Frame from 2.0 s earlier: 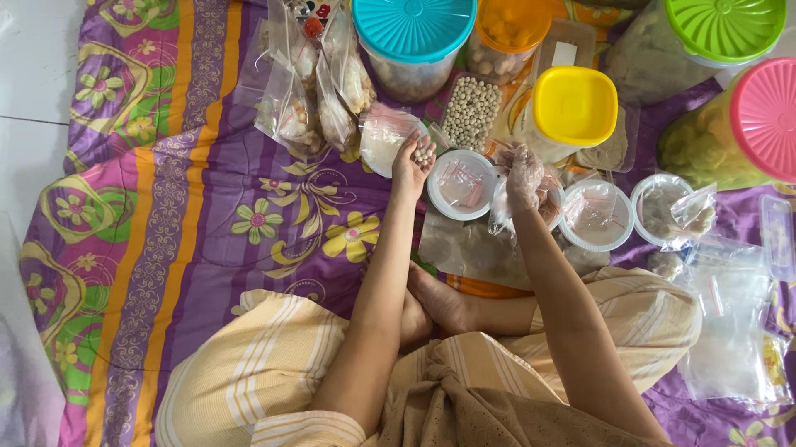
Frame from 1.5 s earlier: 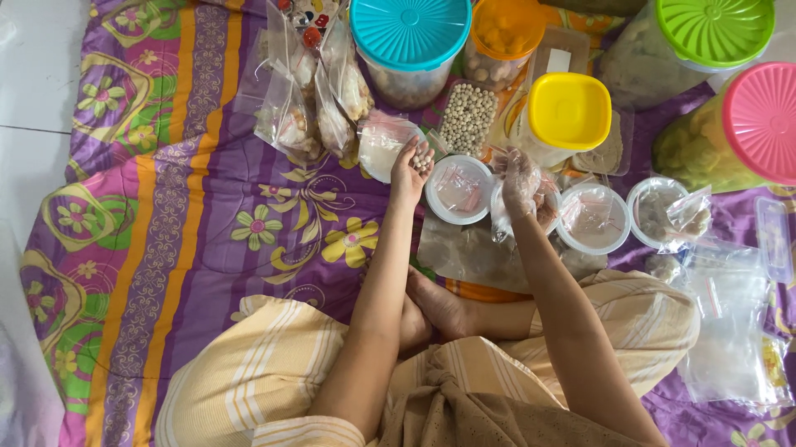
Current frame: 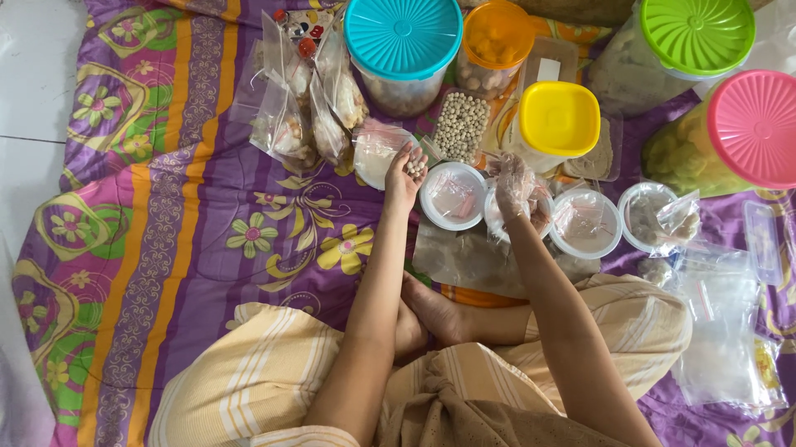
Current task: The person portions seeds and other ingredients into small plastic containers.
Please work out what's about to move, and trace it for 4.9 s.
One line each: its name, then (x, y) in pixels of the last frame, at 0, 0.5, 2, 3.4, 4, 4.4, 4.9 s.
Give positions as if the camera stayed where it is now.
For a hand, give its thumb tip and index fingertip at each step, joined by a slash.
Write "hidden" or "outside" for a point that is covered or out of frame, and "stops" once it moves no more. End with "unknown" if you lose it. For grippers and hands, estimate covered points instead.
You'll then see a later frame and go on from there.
handful of white seeds: (414, 165) (416, 166) (456, 186) (472, 191) (473, 194) (474, 194) (483, 198)
small clear zip bag: hidden hidden (461, 180) (519, 190) (519, 191) (521, 190) (527, 192)
left hand: (408, 153)/(410, 142) (410, 154)/(412, 143) (456, 167)/(462, 159) (477, 175)/(483, 166) (481, 179)/(483, 169) (483, 180)/(486, 172) (489, 181)/(495, 172)
right hand: (510, 155)/(504, 156) (510, 153)/(500, 154) (596, 193)/(577, 187) (612, 200)/(593, 196) (608, 196)/(589, 193) (600, 196)/(583, 193) (591, 193)/(576, 192)

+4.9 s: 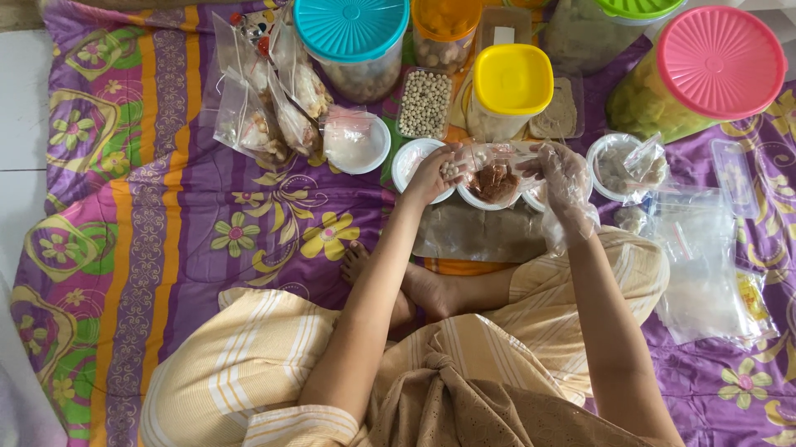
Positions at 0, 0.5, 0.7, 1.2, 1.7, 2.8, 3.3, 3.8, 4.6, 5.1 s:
handful of white seeds: (453, 170) (457, 168) (458, 168) (461, 168) (429, 158) (420, 152) (429, 154) (443, 159) (475, 173) (476, 169)
small clear zip bag: (490, 156) (489, 155) (487, 153) (482, 154) (433, 149) (426, 141) (435, 144) (453, 149) (493, 166) (495, 163)
left hand: (456, 152)/(461, 143) (461, 153)/(467, 143) (463, 153)/(468, 145) (462, 154)/(468, 146) (424, 140)/(432, 136) (411, 133)/(418, 128) (421, 136)/(429, 130) (439, 139)/(447, 133) (481, 154)/(488, 149) (495, 171)/(491, 148)
right hand: (545, 145)/(533, 148) (531, 141)/(519, 142) (529, 138)/(517, 140) (535, 127)/(525, 134) (526, 143)/(522, 144) (450, 253)/(458, 251) (438, 257)/(435, 250) (481, 212)/(478, 211) (513, 167)/(513, 177) (515, 167)/(515, 171)

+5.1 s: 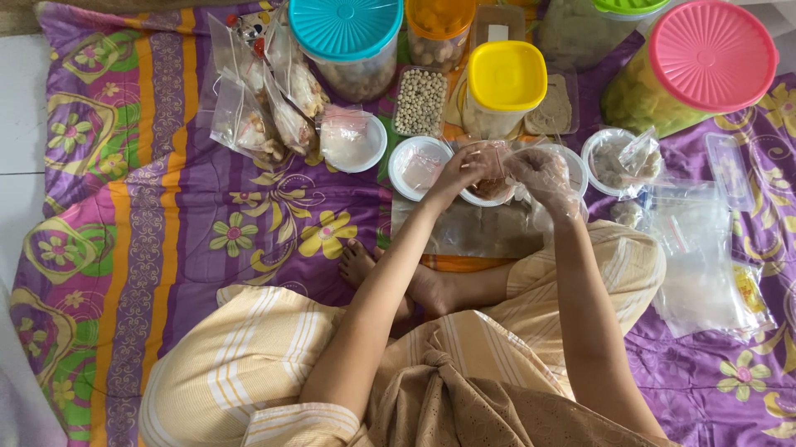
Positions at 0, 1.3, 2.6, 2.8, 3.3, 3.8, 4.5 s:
small clear zip bag: (490, 159) (488, 158) (490, 156) (491, 156) (496, 154) (505, 149) (498, 149)
left hand: (491, 167)/(486, 144) (501, 169)/(485, 135) (506, 167)/(489, 132) (508, 166)/(490, 131) (504, 166)/(494, 133) (499, 155)/(496, 147) (488, 140)/(491, 139)
right hand: (510, 162)/(510, 167) (486, 142)/(490, 134) (496, 146)/(502, 130) (497, 149)/(503, 131) (512, 132)/(516, 145) (518, 135)/(521, 123) (506, 146)/(508, 141)

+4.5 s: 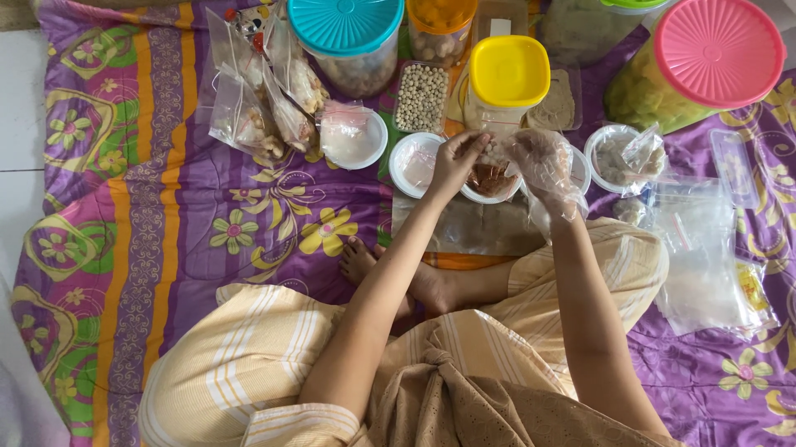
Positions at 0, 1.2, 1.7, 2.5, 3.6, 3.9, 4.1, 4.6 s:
small clear zip bag: (499, 147) (457, 139) (388, 137) stops
left hand: (488, 137)/(491, 136) (479, 136)/(455, 113) (408, 127)/(380, 110) (407, 133)/(381, 117) stops
right hand: (507, 143)/(508, 138) (481, 152)/(488, 139) (448, 147)/(452, 140) (456, 103)/(462, 120) (442, 136)/(440, 133) (448, 127)/(446, 123) (453, 118)/(454, 113) (449, 125)/(454, 113)

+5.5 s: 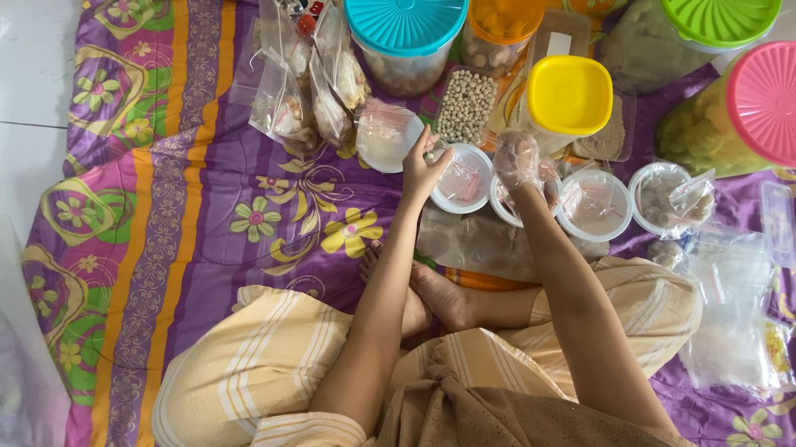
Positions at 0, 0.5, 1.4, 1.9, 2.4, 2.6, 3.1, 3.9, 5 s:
handful of white seeds: (433, 154) (443, 160) (491, 174) (491, 173) (446, 154) (432, 148) (468, 154) (594, 203) (664, 147)
small clear zip bag: (434, 148) (446, 155) (506, 170) (504, 168) (450, 148) (435, 141) (467, 141) (598, 187) (674, 128)
left hand: (454, 151)/(428, 125) (468, 157)/(444, 134) (508, 183)/(502, 148) (510, 181)/(502, 147) (474, 150)/(450, 122) (457, 140)/(433, 118) (452, 125)/(470, 107) (611, 183)/(606, 169) (682, 126)/(660, 136)
right hand: (504, 144)/(497, 149) (522, 156)/(515, 155) (586, 175)/(575, 169) (575, 156)/(562, 157) (565, 158)/(545, 143) (493, 162)/(494, 154) (490, 153)/(479, 153) (614, 189)/(610, 192) (669, 135)/(672, 132)

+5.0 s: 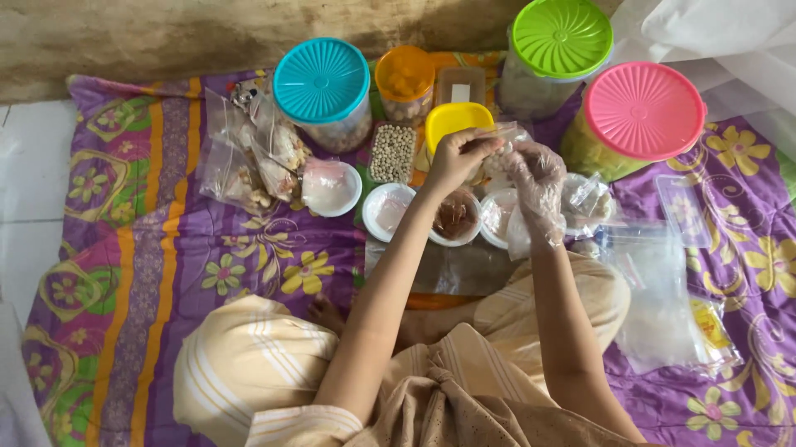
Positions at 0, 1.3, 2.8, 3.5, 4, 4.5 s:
handful of white seeds: (500, 161) hidden (493, 174) (493, 177) hidden hidden
small clear zip bag: (502, 147) (471, 156) (495, 158) stops
left hand: (503, 145)/(496, 154) (464, 153)/(463, 153) (489, 150)/(488, 156) (486, 156)/(489, 166) (492, 156)/(490, 166) (491, 162)/(490, 169)
right hand: (501, 152)/(504, 149) (457, 147)/(461, 146) (507, 145)/(500, 153) (498, 146)/(498, 149) (499, 151)/(497, 158) (498, 153)/(499, 161)

